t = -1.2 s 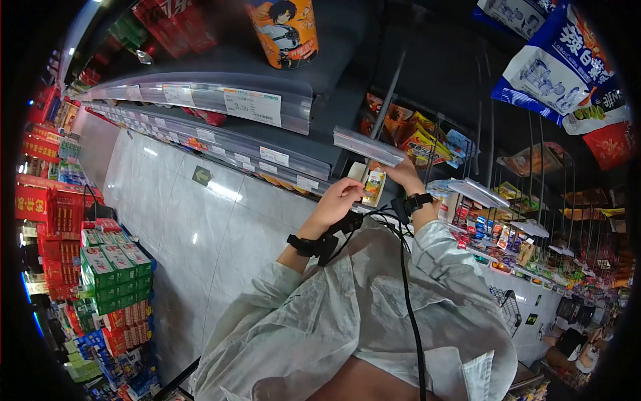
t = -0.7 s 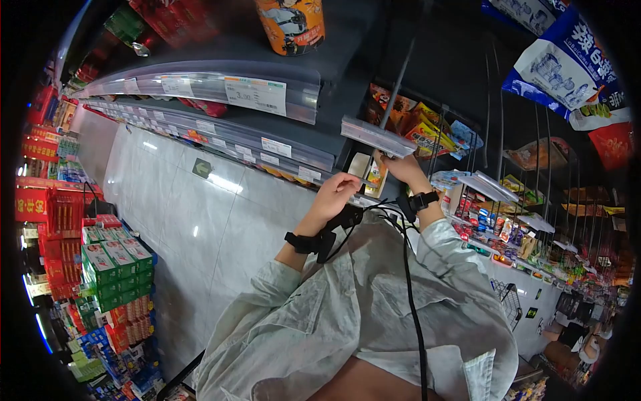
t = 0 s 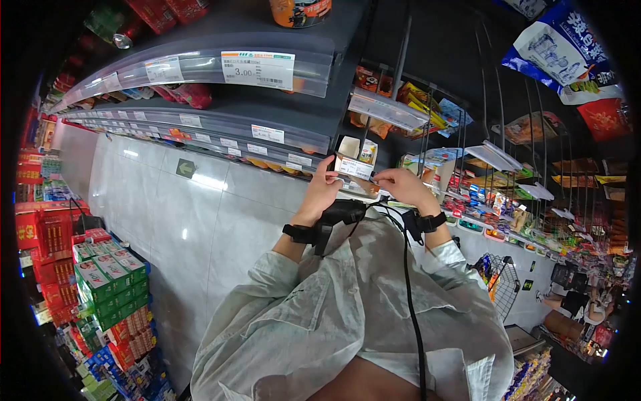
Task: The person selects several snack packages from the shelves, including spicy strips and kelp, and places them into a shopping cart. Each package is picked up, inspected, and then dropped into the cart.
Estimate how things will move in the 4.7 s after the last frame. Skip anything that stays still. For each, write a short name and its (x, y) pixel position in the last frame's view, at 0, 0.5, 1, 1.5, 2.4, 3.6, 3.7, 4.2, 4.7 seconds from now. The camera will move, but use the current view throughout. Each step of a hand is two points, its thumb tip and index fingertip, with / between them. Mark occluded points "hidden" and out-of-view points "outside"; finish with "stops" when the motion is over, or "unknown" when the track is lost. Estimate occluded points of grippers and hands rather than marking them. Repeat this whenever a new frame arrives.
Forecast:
small orange snack packet: (354, 168) (358, 203) (382, 249) (434, 300) (498, 344) hidden hidden hidden hidden
wire shopping cart: (498, 283) (498, 283) (498, 283) (498, 283) (498, 283) (499, 323) (498, 324) (489, 325) (492, 330)
left hand: (342, 181)/(332, 158) (338, 202)/(331, 177) (376, 236)/(375, 234) (427, 291)/(427, 286) (490, 341)/(495, 337) (511, 305)/(510, 301) stops
right hand: (381, 181)/(375, 178) (374, 211)/(373, 208) (399, 258)/(398, 253) (440, 312)/(440, 305) (478, 357)/(480, 360) (463, 321)/(460, 318) (462, 321)/(459, 319) (447, 328)/(442, 329) (460, 324)/(458, 322)

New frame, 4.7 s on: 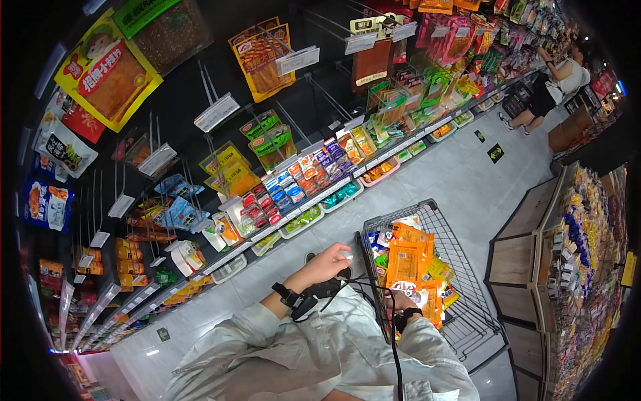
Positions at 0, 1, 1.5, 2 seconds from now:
wire shopping cart: (425, 276) (437, 274) (442, 271) (442, 238)
left hand: (349, 263)/(350, 251) (334, 188)/(338, 183) (388, 157)/(391, 155) (448, 98)/(448, 96)
right hand: (382, 301)/(385, 299) (380, 284)/(380, 291) (396, 266)/(392, 273) (443, 226)/(437, 234)

